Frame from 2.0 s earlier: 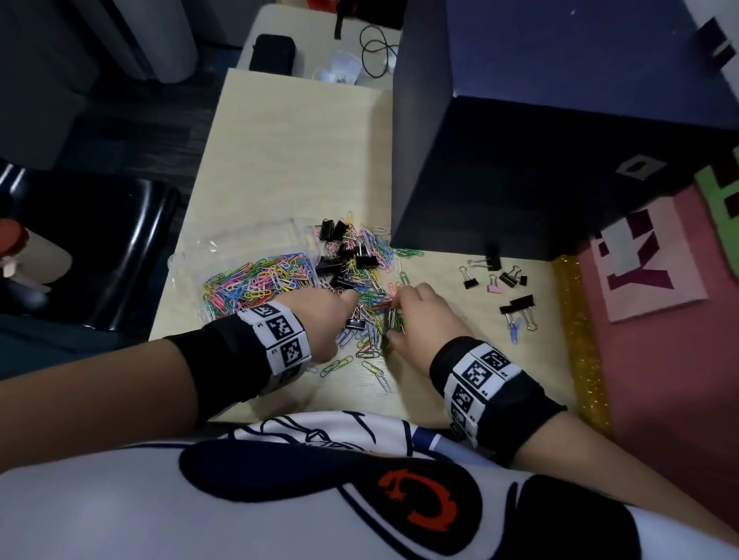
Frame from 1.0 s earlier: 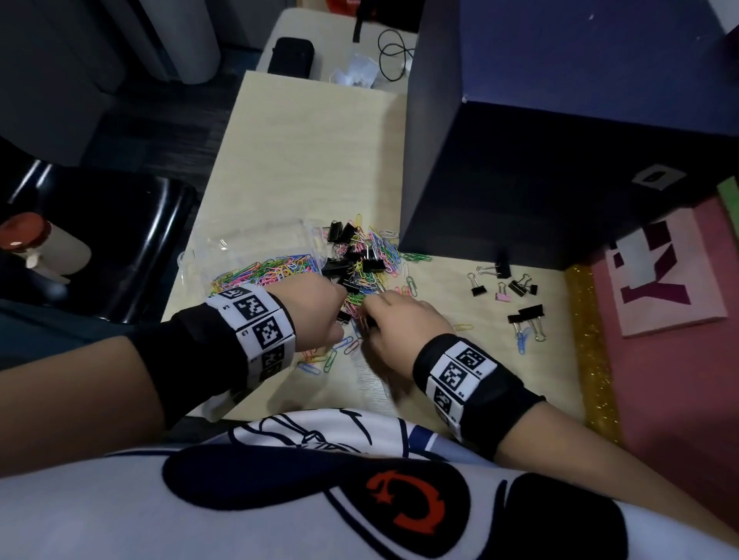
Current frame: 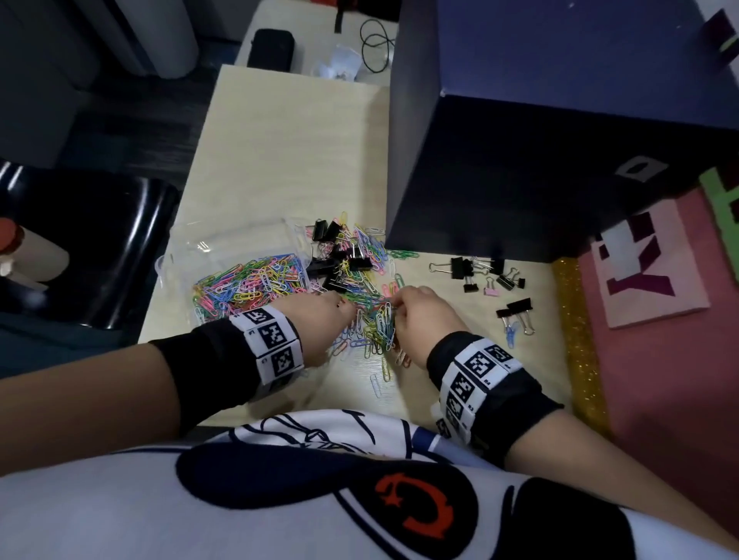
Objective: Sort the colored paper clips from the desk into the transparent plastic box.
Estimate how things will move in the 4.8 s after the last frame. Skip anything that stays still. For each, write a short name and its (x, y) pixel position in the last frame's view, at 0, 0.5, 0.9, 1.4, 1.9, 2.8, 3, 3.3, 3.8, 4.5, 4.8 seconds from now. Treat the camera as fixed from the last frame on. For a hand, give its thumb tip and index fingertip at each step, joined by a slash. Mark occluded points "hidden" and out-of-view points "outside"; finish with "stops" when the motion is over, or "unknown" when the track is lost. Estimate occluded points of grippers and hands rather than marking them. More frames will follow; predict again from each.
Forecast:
transparent plastic box: (239, 271) (239, 271) (239, 271) (230, 255) (226, 241) (237, 245) stops
small black binder clip: hidden hidden (366, 334) (373, 335) (409, 288) (453, 290) (462, 290) stops
bunch of colored paper clips: hidden hidden hidden hidden (378, 327) (378, 327) (374, 328) (374, 333) (366, 323) (356, 290) (275, 247)
left hand: (323, 343)/(340, 312) (319, 332)/(334, 311) (321, 300)/(332, 288) (287, 286)/(291, 287) (310, 262)/(310, 249) (338, 326)/(354, 288) (340, 340)/(353, 311) (297, 380)/(305, 311) (331, 336)/(342, 316) (309, 290)/(308, 281) (245, 268)/(243, 256)
right hand: (404, 316)/(394, 298) (377, 310)/(366, 289) (391, 309)/(382, 303) (370, 340)/(365, 326) (402, 291)/(398, 280) (438, 302)/(421, 272) (414, 326)/(384, 295) (388, 364)/(415, 307) (380, 337)/(372, 313) (359, 297)/(355, 286) (287, 255)/(291, 241)

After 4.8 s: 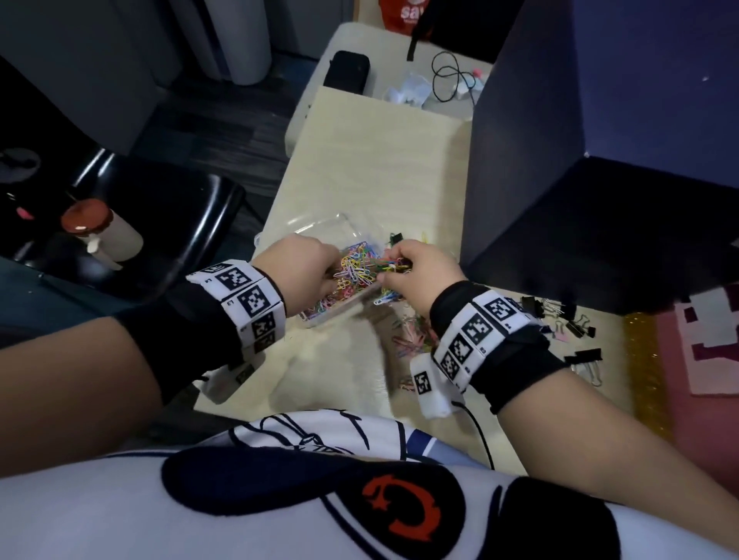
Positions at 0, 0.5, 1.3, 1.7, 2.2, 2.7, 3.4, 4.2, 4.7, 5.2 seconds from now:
bunch of colored paper clips: hidden hidden (428, 361) (422, 353) (429, 341) (375, 272) hidden hidden hidden hidden
black binder clip: hidden hidden (443, 313) (443, 313) (443, 313) (443, 313) (443, 313) (456, 327) (485, 337) (514, 346)
left hand: (335, 282)/(332, 270) (352, 294)/(357, 285) (402, 349)/(433, 335) (405, 388)/(416, 335) (402, 328)/(410, 324) (355, 276)/(357, 259) (399, 330)/(412, 310) (406, 322)/(415, 301) (456, 337)/(439, 316) (457, 336)/(469, 319)
right hand: (376, 275)/(380, 262) (403, 274)/(409, 270) (447, 379)/(450, 376) (412, 385)/(447, 326) (457, 346)/(443, 336) (390, 275)/(386, 269) (468, 353)/(467, 327) (460, 336)/(459, 321) (513, 335)/(508, 333) (531, 341)/(526, 323)

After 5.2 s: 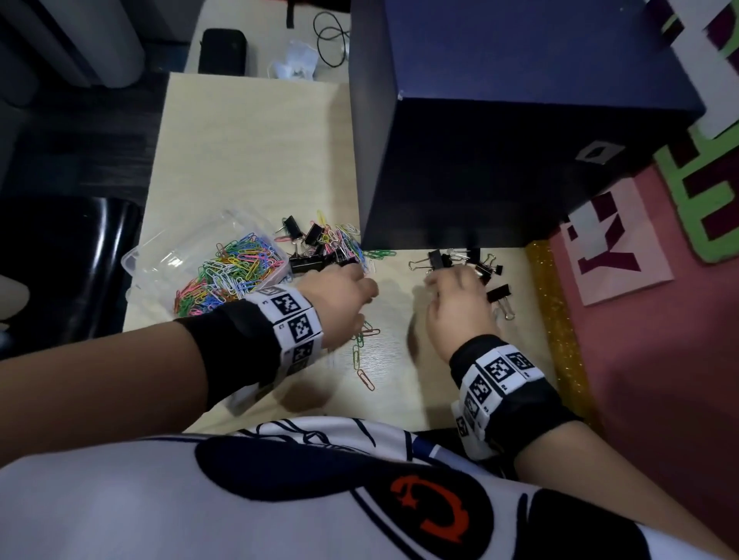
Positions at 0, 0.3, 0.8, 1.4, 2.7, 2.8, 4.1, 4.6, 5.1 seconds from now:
black binder clip: (424, 304) (442, 305) (442, 305) hidden hidden hidden hidden hidden hidden
black binder clip: (346, 266) (346, 266) (338, 269) (416, 273) hidden hidden hidden hidden hidden
black binder clip: hidden hidden hidden hidden (337, 297) (338, 300) (412, 280) hidden hidden
left hand: (364, 309)/(376, 289) (333, 344)/(347, 319) (302, 274)/(313, 256) (336, 275)/(331, 253) (335, 301)/(336, 283) (337, 300)/(332, 286) (398, 297)/(418, 263) (335, 344)/(345, 316) (322, 338)/(333, 309)
right hand: (435, 296)/(430, 279) (377, 328)/(365, 313) (366, 305)/(344, 290) (422, 273)/(415, 266) (406, 266)/(403, 253) (381, 277)/(365, 261) (459, 270)/(451, 253) (355, 299)/(342, 252) (384, 294)/(363, 268)

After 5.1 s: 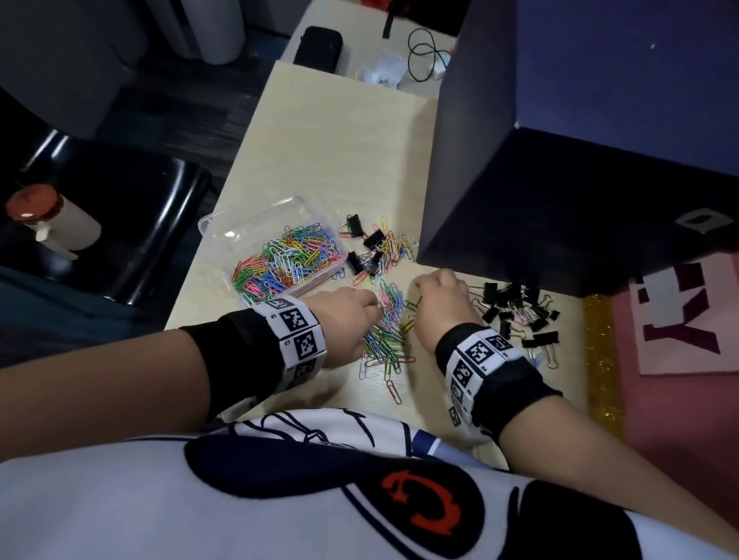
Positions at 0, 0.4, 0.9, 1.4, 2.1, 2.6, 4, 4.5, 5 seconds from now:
bunch of colored paper clips: (387, 333) (378, 334) (376, 327) (380, 301) (296, 250) hidden hidden hidden hidden
bunch of colored paper clips: hidden hidden hidden (370, 337) (370, 337) (370, 337) (372, 337) (373, 330) (370, 321)
left hand: (362, 339)/(377, 314) (336, 361)/(354, 300) (354, 324)/(356, 308) (359, 301)/(358, 288) (274, 267)/(285, 241) (260, 292)/(266, 278) (338, 340)/(357, 315) (352, 342)/(360, 314) (354, 333)/(350, 320)
right hand: (431, 310)/(415, 280) (393, 365)/(412, 306) (386, 334)/(384, 312) (392, 307)/(400, 294) (315, 237)/(309, 229) (323, 266)/(296, 263) (398, 332)/(382, 304) (379, 356)/(391, 312) (397, 331)/(387, 317)

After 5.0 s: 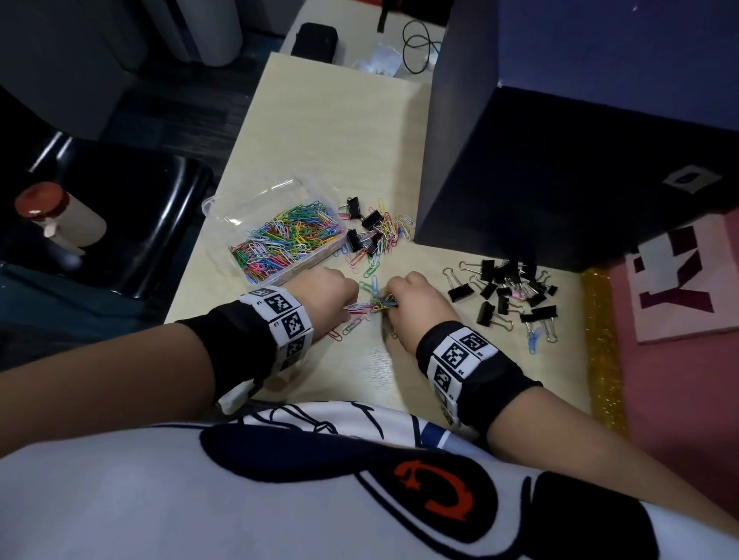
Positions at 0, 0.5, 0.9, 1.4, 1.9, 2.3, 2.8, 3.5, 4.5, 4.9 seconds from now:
transparent plastic box: (279, 231) (279, 231) (281, 214) (276, 211) stops
bunch of colored paper clips: (371, 306) (336, 240) hidden hidden hidden hidden hidden hidden hidden hidden
black binder clip: (372, 221) (371, 221) (370, 221) (376, 256) (415, 258) hidden hidden hidden hidden hidden
black binder clip: hidden hidden hidden (372, 283) (372, 283) (372, 283) (374, 283) (484, 276) hidden hidden
small black binder clip: hidden hidden hidden hidden hidden hidden hidden (447, 272) (345, 269) (321, 245)
bunch of colored paper clips: hidden hidden hidden hidden hidden hidden hidden hidden (370, 295) (351, 290)
left hand: (353, 310)/(349, 299) (304, 246)/(301, 237) (293, 255)/(293, 246) (288, 249)/(288, 249) (341, 253)/(357, 243) (358, 262)/(362, 246) (342, 264)/(334, 263) (443, 279)/(450, 253) (348, 280)/(350, 258) (324, 255)/(325, 235)
right hand: (396, 307)/(386, 295) (350, 242)/(346, 228) (370, 224)/(368, 205) (371, 258)/(371, 241) (401, 260)/(404, 248) (469, 272)/(473, 255) (406, 286)/(384, 267) (485, 287)/(500, 265) (379, 240)/(381, 213) (360, 274)/(354, 260)

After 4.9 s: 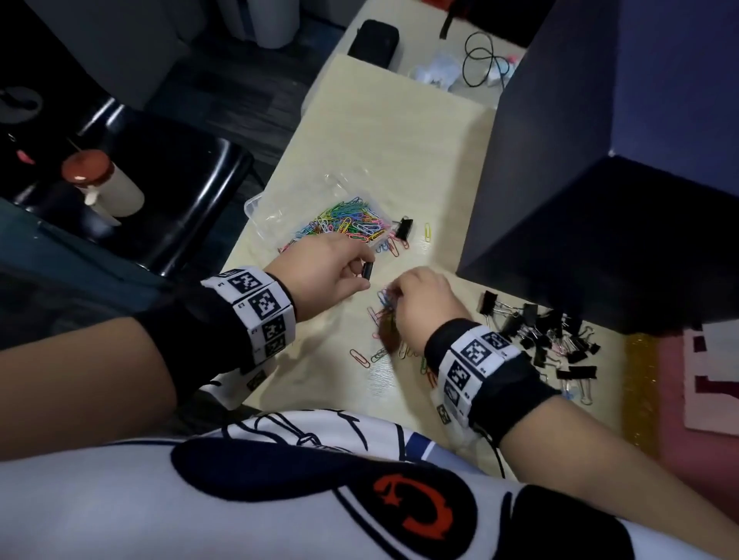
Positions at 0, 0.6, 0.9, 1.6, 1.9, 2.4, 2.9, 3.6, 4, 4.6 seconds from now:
transparent plastic box: (323, 216) (323, 216) (323, 216) (323, 216) (327, 213) (322, 213) (337, 205) (309, 214) (347, 224) (367, 233)
small black binder clip: (366, 270) (391, 267) (416, 279) hidden hidden hidden hidden hidden hidden hidden
black binder clip: (403, 229) (403, 229) (403, 229) (403, 229) (403, 229) (412, 253) hidden hidden hidden hidden
bunch of colored paper clips: (387, 318) (381, 322) (396, 332) (400, 341) (400, 341) (400, 341) (400, 341) (400, 341) (378, 328) (404, 333)
left hand: (369, 281)/(371, 259) (396, 275)/(398, 254) (420, 287)/(426, 269) (401, 317)/(409, 308) (352, 264)/(344, 249) (326, 256)/(314, 259) (353, 252)/(342, 257) (318, 267)/(297, 271) (341, 273)/(331, 271) (366, 371)/(404, 295)
right hand: (398, 302)/(393, 285) (400, 331)/(391, 298) (437, 352)/(425, 321) (450, 320)/(433, 310) (422, 260)/(412, 238) (411, 251)/(411, 245) (468, 312)/(476, 299) (362, 258)/(369, 219) (373, 335)/(365, 307) (410, 358)/(436, 306)

